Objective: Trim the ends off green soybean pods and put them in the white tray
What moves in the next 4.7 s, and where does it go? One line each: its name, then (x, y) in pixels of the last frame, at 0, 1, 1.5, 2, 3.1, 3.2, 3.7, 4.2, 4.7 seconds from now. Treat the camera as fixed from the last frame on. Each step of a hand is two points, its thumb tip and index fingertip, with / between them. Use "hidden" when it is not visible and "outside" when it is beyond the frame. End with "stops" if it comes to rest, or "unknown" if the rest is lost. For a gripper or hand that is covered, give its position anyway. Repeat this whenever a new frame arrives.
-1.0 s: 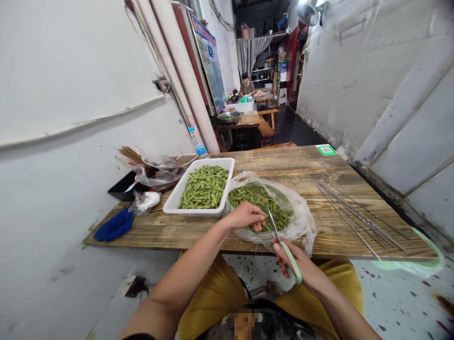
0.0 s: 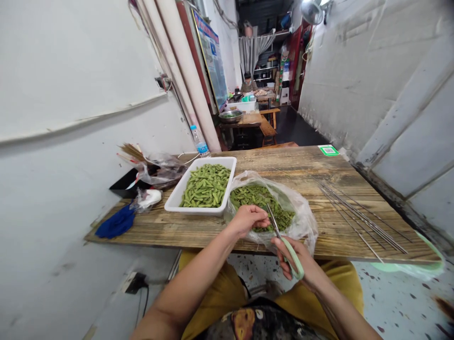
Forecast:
scissors with pale green handles: (282, 244) (284, 247) (285, 247) (285, 247) (287, 246) (287, 244) (292, 249) (292, 251) (290, 247)
handful of green soybean pods: (263, 222) (261, 212) (263, 215) (266, 218) (265, 218) (266, 219) (254, 206) (258, 206) (264, 214)
left hand: (268, 213)/(264, 214) (266, 215)/(264, 213) (269, 218)/(269, 216) (271, 219)/(271, 220) (270, 213)/(266, 211) (272, 215)/(265, 214) (262, 201)/(260, 199) (258, 212)/(261, 209) (267, 217)/(261, 221)
right hand: (274, 240)/(277, 249) (278, 244)/(274, 246) (276, 246)/(273, 248) (275, 248)/(277, 254) (281, 243)/(279, 252) (280, 241)/(280, 252) (287, 246)/(280, 246) (287, 247)/(283, 258) (284, 245)/(280, 249)

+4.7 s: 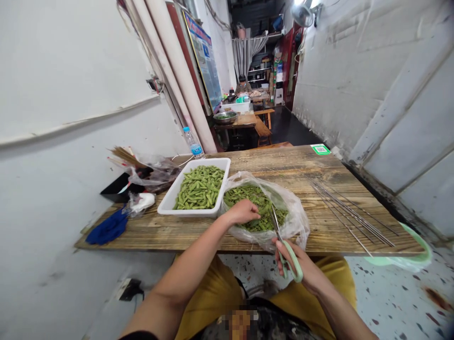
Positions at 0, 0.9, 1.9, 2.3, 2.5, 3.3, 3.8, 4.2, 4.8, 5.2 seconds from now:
left hand: (261, 216)/(255, 221) (262, 213)/(262, 214) (268, 215)/(267, 219) (270, 216)/(264, 220) (267, 214)/(260, 217) (264, 211)/(257, 214) (214, 184)/(212, 179) (240, 231)/(249, 214) (254, 205)/(258, 197) (255, 217)/(257, 213)
right hand: (276, 243)/(273, 248) (272, 238)/(276, 251) (280, 246)/(278, 248) (273, 241)/(274, 250) (271, 241)/(271, 248) (270, 238)/(270, 248) (276, 243)/(270, 243) (277, 248)/(272, 249) (281, 251)/(275, 250) (282, 252)/(278, 251)

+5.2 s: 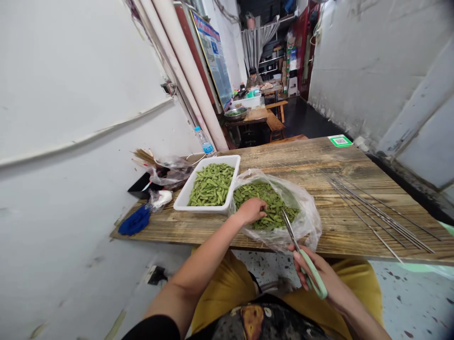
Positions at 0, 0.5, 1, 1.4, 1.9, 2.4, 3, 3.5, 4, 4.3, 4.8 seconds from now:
handful of green soybean pods: (264, 209) (265, 213) (269, 213) (268, 220) (267, 215) (273, 226) (277, 206) (272, 219) (271, 221) (270, 219) (271, 217)
left hand: (265, 214)/(267, 210) (265, 214)/(268, 215) (273, 214)/(274, 215) (275, 219)/(272, 221) (273, 210)/(272, 214) (276, 221)/(276, 228) (280, 210)/(280, 209) (277, 223)/(278, 225) (273, 227)/(272, 228) (276, 224)/(272, 225) (280, 211)/(274, 213)
right hand: (293, 253)/(289, 250) (290, 249)/(287, 250) (290, 247)/(287, 248) (284, 248)/(285, 252) (286, 246)/(283, 246) (284, 246)/(287, 253) (295, 248)/(291, 251) (286, 248)/(284, 249) (287, 248)/(280, 254) (285, 248)/(286, 253) (286, 243)/(284, 254)

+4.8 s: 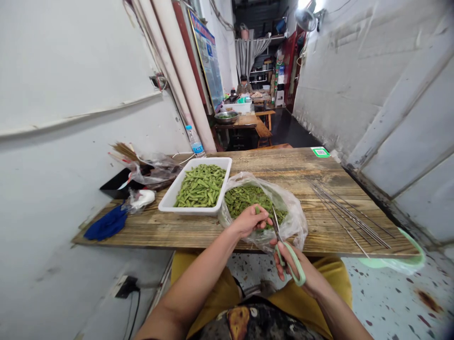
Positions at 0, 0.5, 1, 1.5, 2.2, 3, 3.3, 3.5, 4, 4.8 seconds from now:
scissors with pale green handles: (282, 246) (286, 245) (287, 245) (281, 244) (281, 243) (289, 247) (293, 249) (293, 249) (291, 251) (285, 244)
handful of green soybean pods: (262, 218) (255, 204) (264, 205) (263, 217) (264, 219) (262, 205) (268, 213) (268, 212) (268, 202) (260, 209)
left hand: (272, 213)/(265, 214) (258, 200)/(256, 199) (267, 210)/(267, 209) (268, 222)/(264, 222) (272, 213)/(264, 214) (265, 202)/(263, 202) (268, 215)/(271, 216) (269, 217)/(269, 215) (270, 204)/(269, 204) (265, 211)/(264, 208)
right hand: (277, 242)/(274, 253) (280, 241)/(275, 242) (281, 244)/(278, 252) (272, 244)/(273, 250) (276, 241)/(277, 257) (284, 244)/(279, 247) (287, 247)/(282, 248) (288, 247)/(282, 249) (286, 250)/(280, 251) (277, 245)/(276, 247)

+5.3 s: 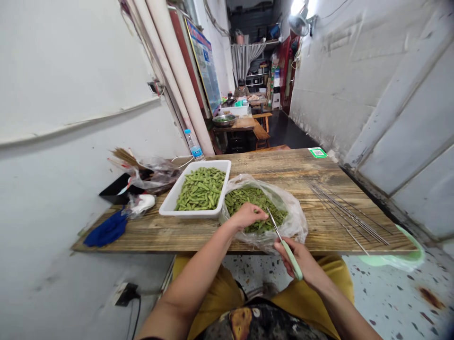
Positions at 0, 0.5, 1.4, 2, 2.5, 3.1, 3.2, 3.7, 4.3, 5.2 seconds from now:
scissors with pale green handles: (283, 243) (285, 246) (290, 247) (289, 251) (284, 245) (291, 247) (292, 248) (292, 250) (287, 248) (282, 242)
left hand: (270, 216)/(267, 219) (265, 206)/(259, 209) (261, 206)/(260, 207) (268, 218)/(268, 221) (271, 218)/(267, 224) (267, 212)/(264, 216) (269, 216)/(267, 218) (268, 224)/(270, 226) (268, 217)/(267, 222) (267, 210)/(264, 216)
right hand: (274, 244)/(277, 250) (280, 242)/(275, 248) (286, 244)/(279, 246) (283, 248)/(283, 259) (274, 247)/(279, 255) (285, 248)/(282, 248) (285, 248)/(282, 248) (285, 250)/(282, 250) (281, 249)/(279, 253) (273, 244)/(275, 248)

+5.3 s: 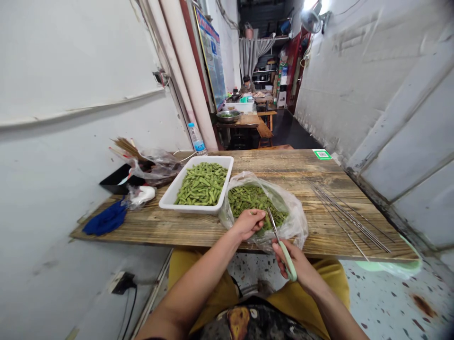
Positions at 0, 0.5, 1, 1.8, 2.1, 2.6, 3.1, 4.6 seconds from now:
handful of green soybean pods: (261, 220) (261, 223) (261, 223) (265, 224) (233, 200) hidden hidden hidden
left hand: (270, 211)/(266, 215) (270, 217)/(266, 219) (270, 221)/(266, 222) (272, 218)/(265, 220) (240, 194)/(235, 196) (211, 177)/(209, 171) (254, 219)/(257, 219) (265, 216)/(256, 220)
right hand: (272, 245)/(271, 246) (273, 246)/(272, 246) (272, 247)/(271, 250) (275, 243)/(276, 254) (275, 246)/(273, 246) (276, 251)/(273, 249) (277, 250)/(273, 250) (271, 247)/(271, 261)

